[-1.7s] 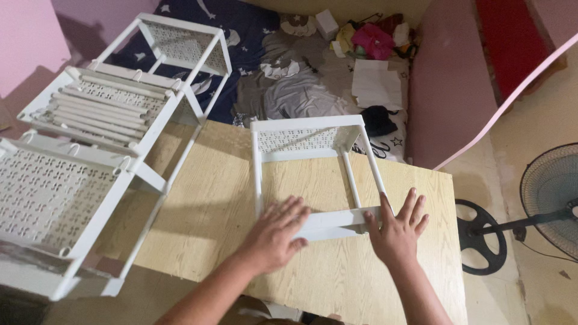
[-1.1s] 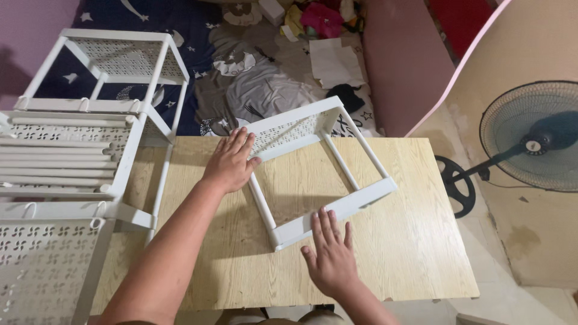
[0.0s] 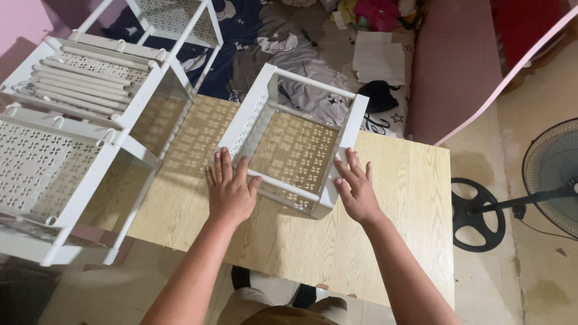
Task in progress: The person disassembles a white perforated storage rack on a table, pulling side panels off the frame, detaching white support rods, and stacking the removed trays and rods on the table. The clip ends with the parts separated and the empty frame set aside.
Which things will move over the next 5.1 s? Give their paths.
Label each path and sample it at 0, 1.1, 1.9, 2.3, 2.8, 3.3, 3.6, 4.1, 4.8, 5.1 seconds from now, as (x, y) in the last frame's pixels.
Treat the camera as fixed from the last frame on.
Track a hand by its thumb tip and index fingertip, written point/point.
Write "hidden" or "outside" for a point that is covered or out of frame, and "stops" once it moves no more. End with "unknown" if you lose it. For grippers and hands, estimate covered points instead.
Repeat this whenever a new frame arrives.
white perforated tray: (343, 152) (342, 152) (342, 152) (341, 153) (341, 153) (341, 152) (341, 152) (338, 153) (337, 155) (331, 158)
left hand: (258, 176)/(243, 156) (316, 185)/(299, 198) (317, 183)/(301, 192) (314, 183)/(294, 197) (317, 193)/(303, 193) (315, 188)/(296, 197) (316, 193)/(302, 193) (319, 187)/(300, 196) (255, 140)/(247, 111) (247, 151)/(242, 120)
right hand: (337, 179)/(336, 159) (321, 220)/(328, 186) (323, 218)/(329, 185) (323, 216)/(329, 183) (323, 215)/(330, 184) (324, 215)/(330, 184) (323, 215)/(329, 184) (323, 214)/(331, 183) (327, 159)/(344, 141) (323, 170)/(341, 152)

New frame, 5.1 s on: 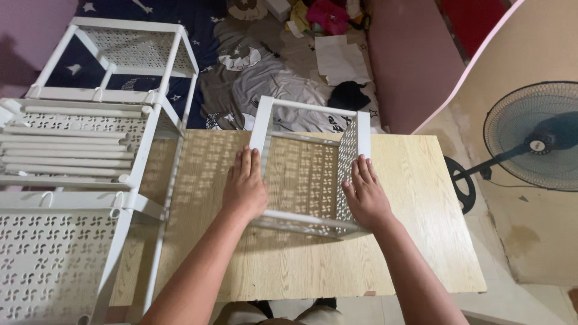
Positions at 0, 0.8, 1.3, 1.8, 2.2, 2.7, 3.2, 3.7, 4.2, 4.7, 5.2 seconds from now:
white rack frame with rods: (291, 164) (278, 198) (271, 200) (274, 197) (275, 203) (276, 201) (275, 199) (274, 204) (273, 205) (277, 202) (279, 207)
white perforated tray: (352, 170) (346, 199) (347, 213) (349, 209) (351, 211) (350, 209) (348, 208) (350, 213) (349, 212) (351, 211) (353, 206)
left hand: (265, 180)/(253, 149) (264, 213)/(243, 185) (331, 140)/(319, 137) (332, 132)/(315, 137) (331, 131)/(311, 143) (327, 131)/(312, 144) (334, 129)/(322, 132) (332, 133)/(314, 148) (333, 130)/(319, 144) (336, 130)/(324, 139) (268, 152)/(256, 127)
right hand: (347, 182)/(356, 161) (344, 215)/(354, 186) (339, 178)/(349, 152) (339, 160)/(348, 137) (344, 161)/(348, 139) (342, 162)/(347, 139) (340, 163)/(347, 140) (340, 165)/(344, 141) (340, 167)/(345, 142) (341, 167)/(347, 141) (331, 157)/(345, 132)

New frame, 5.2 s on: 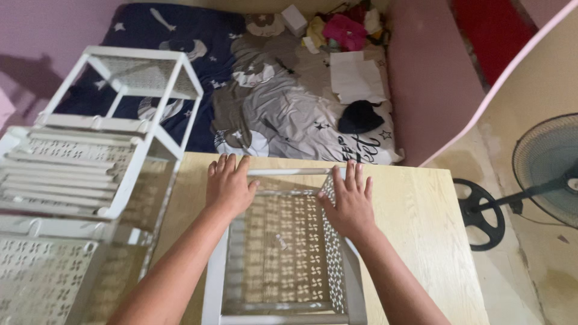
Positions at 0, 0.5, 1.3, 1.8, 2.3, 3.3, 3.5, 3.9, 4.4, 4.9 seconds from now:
white rack frame with rods: (262, 244) (267, 241) (267, 239) (288, 235) (293, 241) (289, 221) (289, 218) (289, 230) (279, 274) (272, 227)
white perforated tray: (341, 248) (342, 248) (346, 243) (373, 236) (386, 230) (373, 231) (371, 224) (371, 236) (369, 293) (348, 238)
left hand: (256, 183)/(246, 158) (240, 185)/(239, 160) (244, 174)/(244, 152) (247, 203)/(246, 179) (245, 255)/(244, 247) (274, 166)/(255, 135) (262, 179)/(255, 150) (253, 185)/(252, 168) (238, 225)/(244, 198) (233, 259)/(237, 246)
right hand: (322, 193)/(339, 167) (326, 187)/(335, 164) (349, 183)/(354, 156) (376, 203)/(389, 176) (373, 256)/(395, 237) (374, 168)/(386, 136) (374, 169)/(382, 141) (378, 188)/(384, 158) (394, 257)/(412, 222) (353, 285)/(358, 270)

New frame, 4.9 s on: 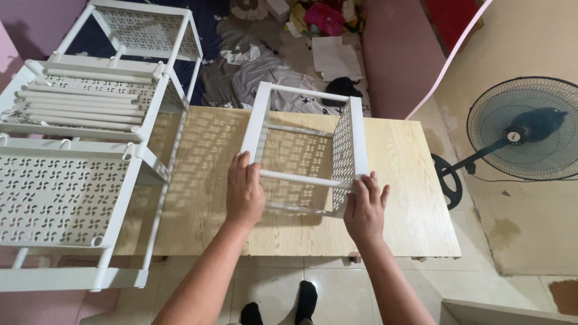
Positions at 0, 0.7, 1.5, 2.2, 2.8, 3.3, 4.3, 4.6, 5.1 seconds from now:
white rack frame with rods: (284, 149) (286, 143) (282, 141) (281, 137) (284, 137) (286, 135) (278, 135) (278, 140) (281, 141)
white perforated tray: (349, 152) (347, 149) (344, 144) (342, 143) (343, 141) (346, 142) (337, 140) (337, 149) (339, 168)
left hand: (252, 176)/(255, 165) (319, 193)/(309, 183) (325, 179)/(304, 198) (327, 178)/(310, 198) (333, 177)/(320, 194) (335, 176)/(323, 189) (265, 152)/(248, 126) (266, 163)/(249, 137) (297, 138)/(286, 121)
right hand: (352, 195)/(356, 181) (348, 203)/(346, 189) (350, 202)/(344, 174) (347, 200)/(342, 171) (349, 198)/(343, 170) (350, 197)/(344, 167) (331, 146)/(340, 124) (332, 160)/(346, 136) (330, 139)/(346, 117)

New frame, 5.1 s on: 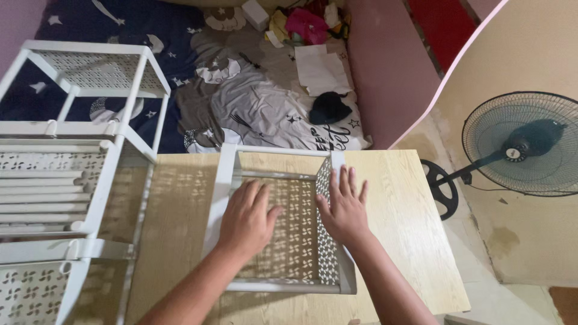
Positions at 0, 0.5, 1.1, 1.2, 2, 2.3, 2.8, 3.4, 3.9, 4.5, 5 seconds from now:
white rack frame with rods: (262, 217) (256, 218) (247, 226) (248, 225) (248, 226) (251, 228) (252, 226) (247, 230) stops
white perforated tray: (332, 230) (335, 228) (337, 229) (337, 229) (338, 232) (338, 232) (339, 226) (336, 226) (363, 217) (377, 234) (381, 238)
left hand: (281, 206)/(266, 185) (324, 150)/(309, 155) (319, 149)/(301, 164) (323, 149)/(305, 159) (321, 146)/(305, 160) (323, 147)/(306, 159) (320, 153)/(305, 152) (347, 216)/(327, 172) (367, 207)/(345, 177) (349, 224)/(338, 206) (360, 260)/(350, 235)
right hand: (320, 196)/(336, 168) (317, 192)/(331, 166) (314, 191)/(328, 166) (315, 190)/(330, 165) (315, 193)/(326, 166) (319, 196)/(336, 167) (314, 202)/(353, 167) (357, 202)/(336, 197) (360, 236)/(366, 231) (401, 248)/(399, 231) (402, 258)/(400, 233)

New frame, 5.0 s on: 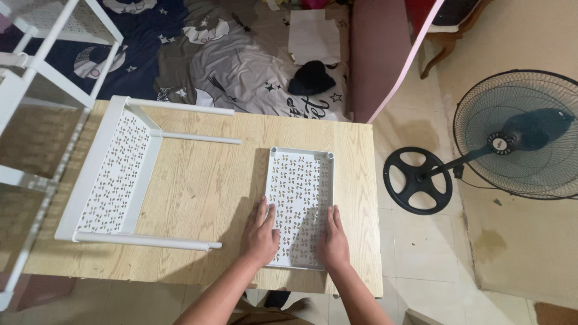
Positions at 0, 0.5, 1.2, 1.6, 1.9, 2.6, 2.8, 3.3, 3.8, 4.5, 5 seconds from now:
white rack frame with rods: (140, 176) (140, 176) (140, 176) (140, 176) (140, 176) (140, 176) (140, 176) (140, 176) (128, 177) (185, 169) (185, 182)
white perforated tray: (299, 208) (300, 209) (293, 157) (34, 169) outside outside outside outside outside stops
left hand: (277, 227)/(272, 201) (264, 234)/(271, 205) (262, 200)/(266, 172) (47, 208)/(0, 167) outside outside outside outside outside (159, 208)/(137, 178) (142, 161)/(131, 131)
right hand: (327, 233)/(332, 208) (332, 234)/(329, 210) (352, 166)/(359, 146) (163, 124)/(158, 121) (39, 135)/(26, 141) outside outside outside (108, 135)/(110, 127) (183, 145)/(188, 121) (219, 166)/(232, 135)

